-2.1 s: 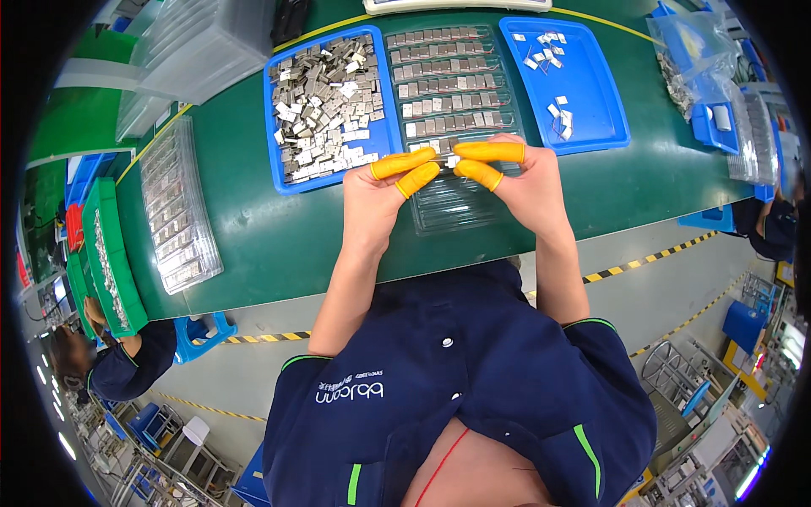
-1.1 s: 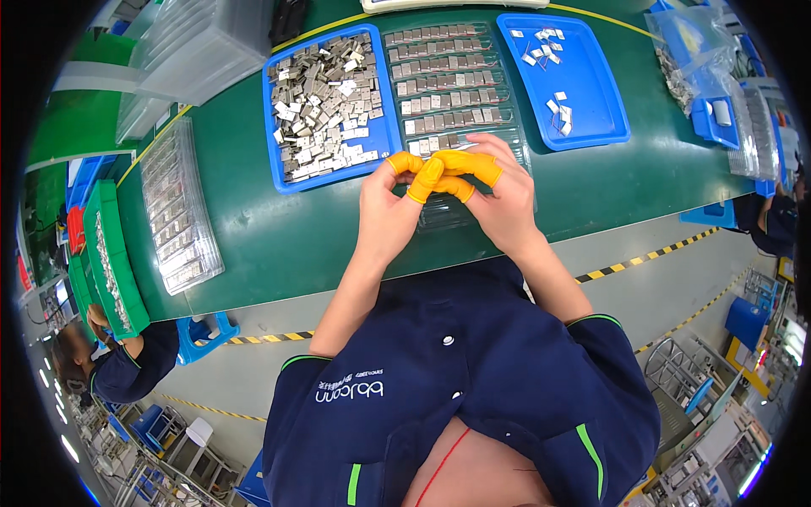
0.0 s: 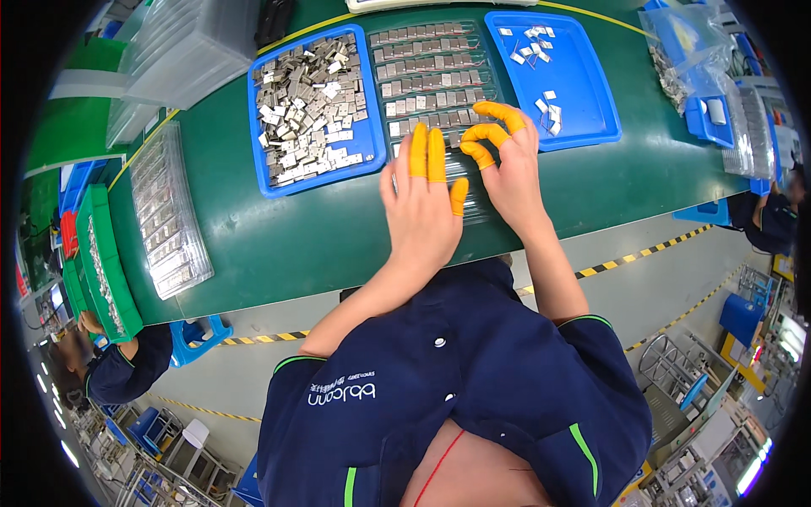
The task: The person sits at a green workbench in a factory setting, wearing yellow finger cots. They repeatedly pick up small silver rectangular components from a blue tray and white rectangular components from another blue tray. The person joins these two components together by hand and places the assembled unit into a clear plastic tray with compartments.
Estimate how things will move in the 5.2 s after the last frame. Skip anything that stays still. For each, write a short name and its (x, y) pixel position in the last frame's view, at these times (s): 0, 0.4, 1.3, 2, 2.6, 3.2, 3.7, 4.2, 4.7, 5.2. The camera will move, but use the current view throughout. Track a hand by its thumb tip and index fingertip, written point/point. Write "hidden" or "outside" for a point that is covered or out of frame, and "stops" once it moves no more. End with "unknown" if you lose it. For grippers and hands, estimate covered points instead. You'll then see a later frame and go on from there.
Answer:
silver metal shell: hidden hidden hidden (395, 128) (438, 172) (438, 184) (438, 189) (437, 193) (463, 140) (461, 139)
white wired component: hidden hidden (553, 101) (476, 132) (450, 170) (444, 186) hidden hidden hidden hidden
left hand: (454, 182)/(436, 142) (465, 193)/(440, 147) (347, 132)/(329, 127) (377, 126)/(383, 116) (423, 176)/(426, 159) (425, 184)/(428, 166) (423, 176)/(431, 188) (428, 186)/(432, 195) (376, 171)/(387, 166) (320, 151)/(317, 142)
right hand: (472, 146)/(474, 138) (469, 147)/(468, 136) (558, 99)/(561, 90) (489, 145)/(494, 123) (461, 175)/(459, 154) (443, 189)/(441, 172) (446, 186)/(443, 170) (458, 191)/(453, 178) (488, 146)/(483, 137) (562, 121)/(567, 112)

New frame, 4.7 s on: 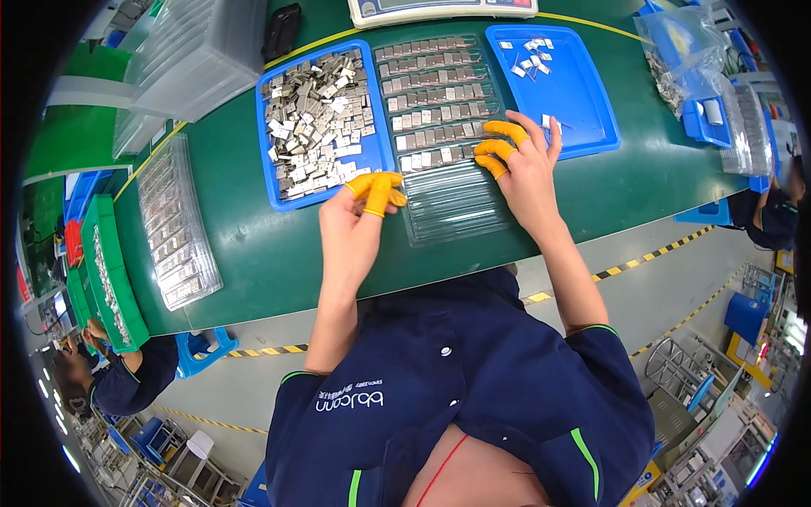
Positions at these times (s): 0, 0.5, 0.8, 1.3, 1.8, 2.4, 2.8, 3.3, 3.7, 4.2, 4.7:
silver metal shell: hidden hidden hidden hidden (421, 160) (429, 173) (416, 166) (429, 176) (436, 198) (448, 176) (444, 185)
white wired component: hidden hidden hidden (565, 125) (439, 165) (437, 176) (440, 172) (443, 173) (443, 200) hidden hidden
left hand: (385, 184)/(394, 179) (329, 165)/(325, 156) (339, 154)/(324, 147) (351, 152)/(335, 150) (402, 155)/(409, 140) (421, 175)/(421, 153) (395, 170)/(404, 155) (414, 182)/(413, 163) (420, 201)/(424, 183) (438, 188)/(436, 169) (442, 195)/(435, 191)
right hand: (492, 158)/(486, 149) (563, 130)/(567, 121) (560, 126)/(568, 120) (567, 126)/(575, 120) (448, 176)/(448, 152) (452, 188)/(449, 169) (448, 182)/(449, 162) (449, 185)/(456, 161) (441, 207)/(439, 184) (458, 193)/(458, 175) (454, 203)/(458, 184)

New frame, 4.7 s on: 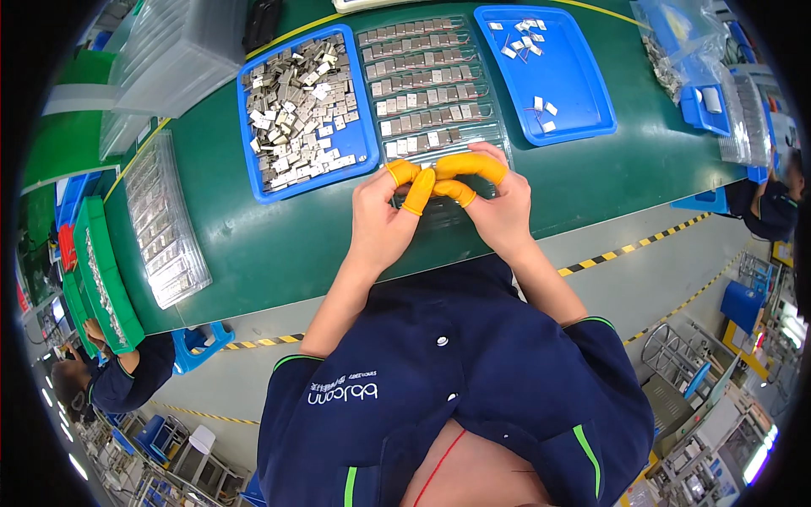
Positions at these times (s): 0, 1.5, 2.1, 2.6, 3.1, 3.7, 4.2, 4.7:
silver metal shell: (432, 171) (466, 133) stops
silver metal shell: hidden hidden hidden (344, 147) (395, 179) (416, 193) (430, 207) (449, 175)
white wired component: (551, 109) (548, 113) (557, 109) (506, 122) (434, 185) (430, 196) (437, 210) hidden
left hand: (430, 181)/(423, 177) (312, 141)/(299, 127) (328, 137)/(325, 131) (338, 141)/(330, 125) (387, 188)/(384, 168) (408, 199)/(407, 181) (414, 214)/(418, 192) (405, 169)/(422, 157)
right hand: (443, 190)/(447, 169) (555, 118)/(558, 107) (559, 110)/(565, 99) (520, 116)/(522, 94) (442, 191)/(434, 170) (452, 199)/(448, 183) (441, 212)/(438, 195) (474, 158)/(479, 146)

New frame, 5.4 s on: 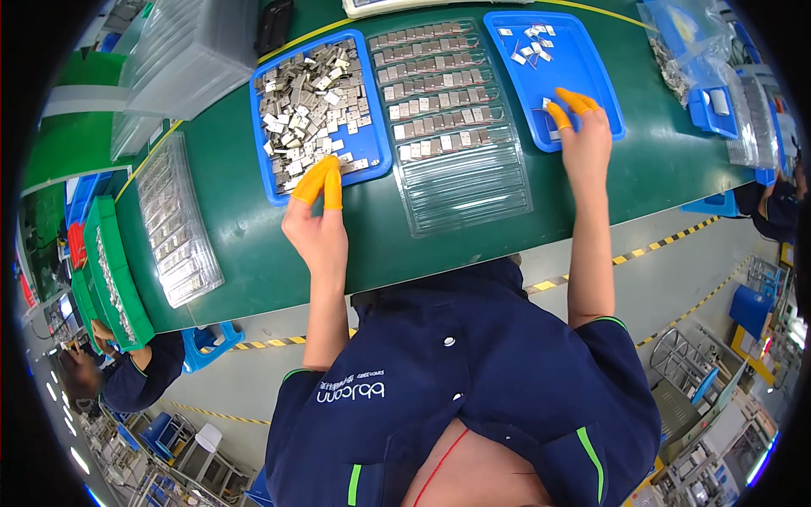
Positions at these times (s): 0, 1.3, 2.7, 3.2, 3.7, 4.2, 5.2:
silver metal shell: hidden (428, 163) (459, 184) (473, 178) (472, 172) (493, 184) (506, 134)
white wired component: (547, 104) (443, 163) hidden hidden hidden hidden hidden
left hand: (335, 176)/(331, 164) (415, 166)/(414, 148) (450, 190)/(453, 172) (468, 187)/(466, 182) (464, 182)/(467, 178) (479, 199)/(479, 186) (495, 175)/(488, 133)
right hand: (554, 108)/(563, 95) (457, 171)/(458, 145) (470, 196)/(472, 175) (482, 196)/(495, 153) (486, 191)/(481, 174) (498, 199)/(490, 185) (528, 144)/(528, 131)

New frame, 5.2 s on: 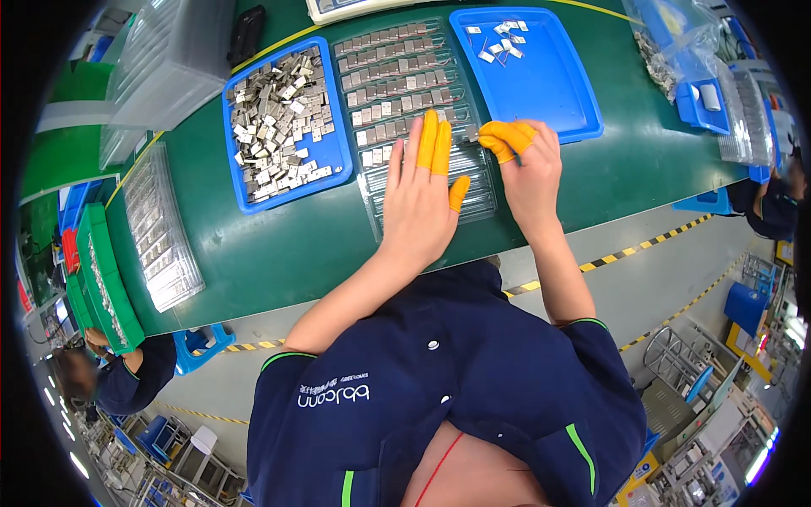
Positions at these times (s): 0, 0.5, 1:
right hand: (495, 143)/(494, 131) (484, 146)/(478, 134) (483, 151)/(479, 136)

